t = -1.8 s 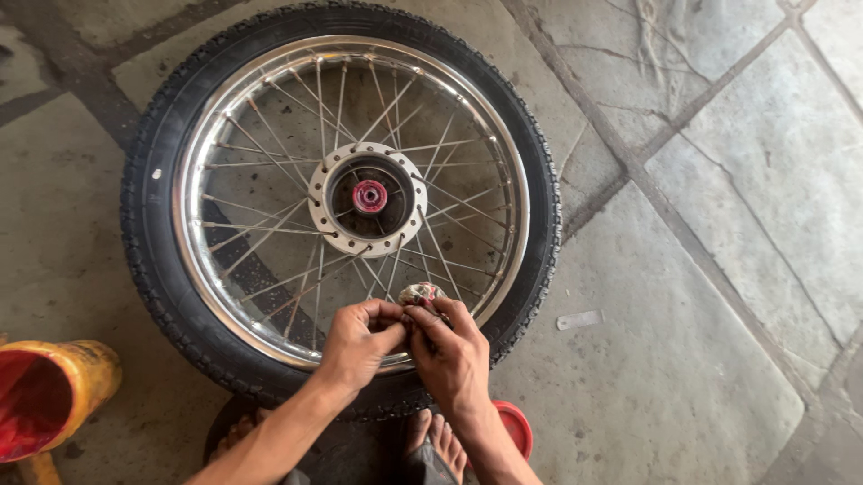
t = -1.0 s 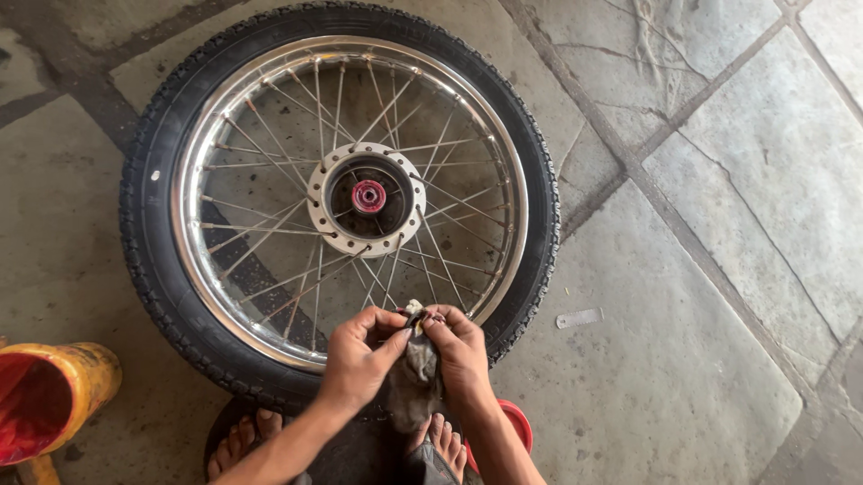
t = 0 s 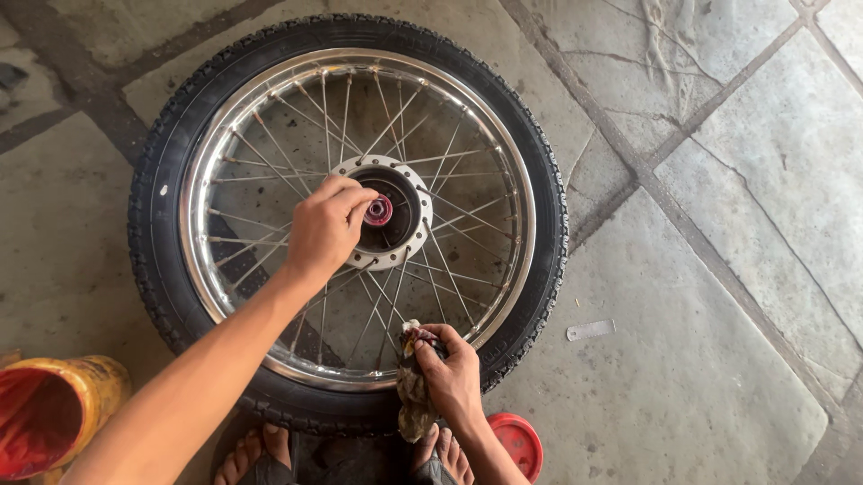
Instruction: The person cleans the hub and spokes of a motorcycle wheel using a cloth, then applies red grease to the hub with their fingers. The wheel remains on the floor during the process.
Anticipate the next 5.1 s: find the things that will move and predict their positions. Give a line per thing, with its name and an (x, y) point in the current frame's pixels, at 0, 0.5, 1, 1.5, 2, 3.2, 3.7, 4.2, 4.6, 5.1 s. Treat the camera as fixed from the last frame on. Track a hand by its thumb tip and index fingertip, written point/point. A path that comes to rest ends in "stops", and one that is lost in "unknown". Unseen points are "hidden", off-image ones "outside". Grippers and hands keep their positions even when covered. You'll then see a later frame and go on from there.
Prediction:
dirty cloth rag: (414, 388) (411, 391) (411, 388) (407, 398) (402, 420) (366, 358) (310, 395) (322, 389) stops
flat metal strip: (591, 330) (591, 330) (591, 330) (591, 330) (591, 330) hidden (600, 340) (609, 339) (650, 316) (394, 216)
left hand: (367, 203)/(370, 194) (365, 214)/(370, 205) (374, 216)/(372, 204) (369, 217)/(365, 211) (366, 229)/(361, 233) (359, 318)/(369, 323) (410, 385)/(396, 368) (416, 378)/(401, 368) stops
right hand: (420, 341)/(419, 332) (418, 344)/(416, 333) (416, 345)/(415, 334) (411, 351)/(408, 340) (398, 371)/(391, 362) (568, 311)/(572, 309) (599, 340)/(631, 345) (609, 336)/(642, 336) (635, 318)/(634, 311) (407, 234)/(404, 201)

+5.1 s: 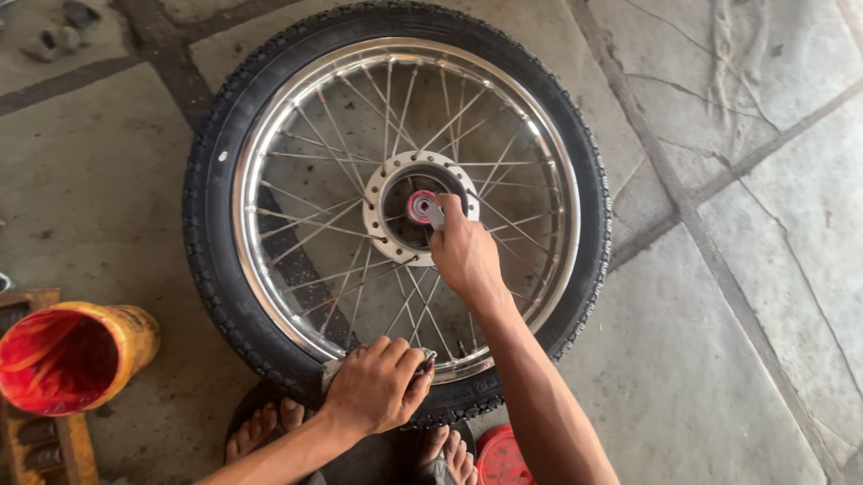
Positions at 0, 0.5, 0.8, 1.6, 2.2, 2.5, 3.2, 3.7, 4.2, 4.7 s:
dirty cloth rag: (337, 372) (342, 375) (342, 376) (342, 369) (450, 391) (445, 390) (442, 392) stops
flat metal strip: (431, 213) (427, 210) (485, 254) (617, 354) (590, 341) stops
left hand: (428, 375)/(413, 366) (433, 379)/(419, 368) (434, 380)/(420, 369) (430, 365)/(420, 361) (423, 284)/(390, 230) (433, 257)/(388, 199) (439, 236)/(425, 177) (420, 212)/(413, 161) (401, 237)/(390, 181) (418, 227)/(402, 173)
right hand: (439, 232)/(441, 198) (437, 223)/(437, 198) (425, 218)/(427, 207) (602, 362)/(632, 345) (486, 357)/(487, 326) (477, 353)/(478, 322) (472, 355)/(470, 324) stops

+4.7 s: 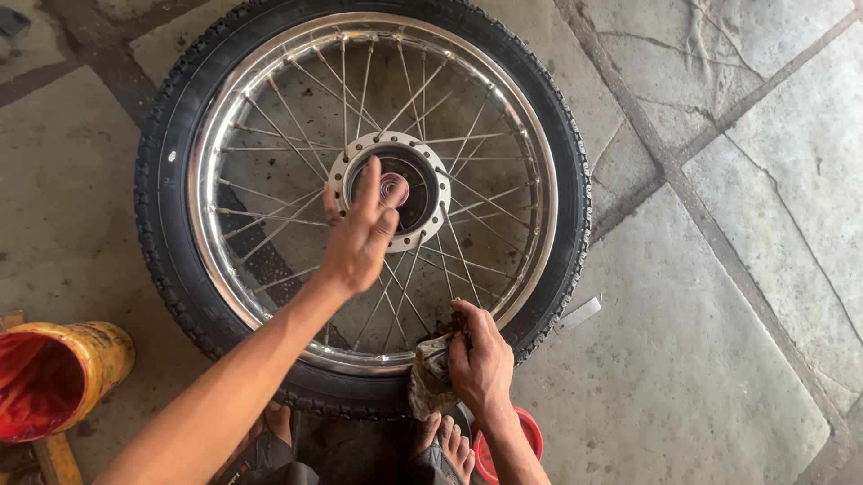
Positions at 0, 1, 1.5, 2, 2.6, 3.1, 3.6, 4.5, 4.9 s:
dirty cloth rag: (433, 372) (444, 311) (435, 296) (445, 326) (425, 286) (371, 143) (320, 165) (386, 190) (384, 214)
left hand: (393, 213)/(374, 159) (423, 317)/(441, 284) (387, 282)/(407, 264) (415, 324)/(434, 287) (404, 271)/(425, 246) (391, 211)/(420, 188) (398, 167)/(370, 174) (371, 189)/(401, 169) (376, 199)/(399, 180)
right hand: (462, 333)/(457, 302) (470, 330)/(504, 264) (498, 317)/(518, 278) (478, 302)/(451, 321) (508, 299)/(461, 259) (510, 315)/(483, 284) (498, 309)/(478, 287) (478, 304)/(477, 278) (480, 303)/(480, 278)

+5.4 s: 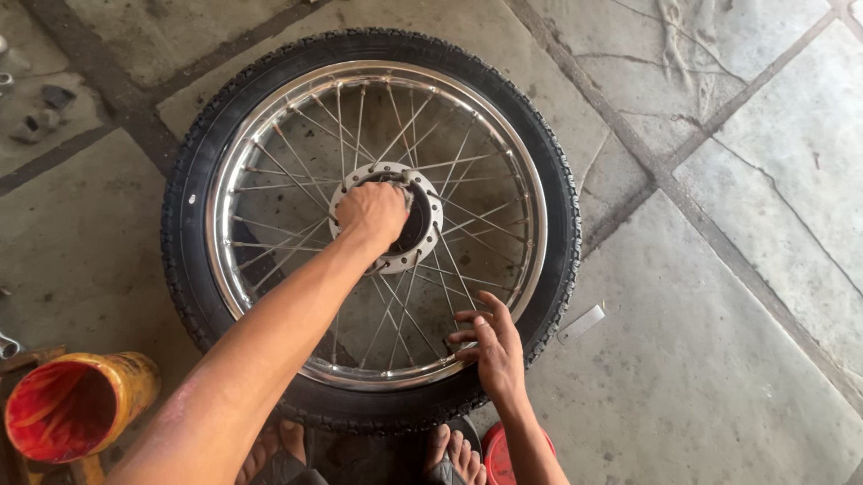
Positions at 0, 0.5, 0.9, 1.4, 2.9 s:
dirty cloth rag: (391, 186) (396, 244) (353, 210) (410, 273) hidden
spoked motorcycle wheel: (378, 224) (378, 224) (378, 224) (378, 224) (400, 221)
left hand: (399, 193)/(385, 212) (382, 252)/(375, 252) (388, 239)/(400, 201) (381, 278)/(397, 256) (298, 363)/(295, 368)
right hand: (480, 317)/(481, 292) (468, 320)/(466, 294) (466, 327)/(462, 305) (468, 326)/(463, 305) (536, 355)/(516, 346)

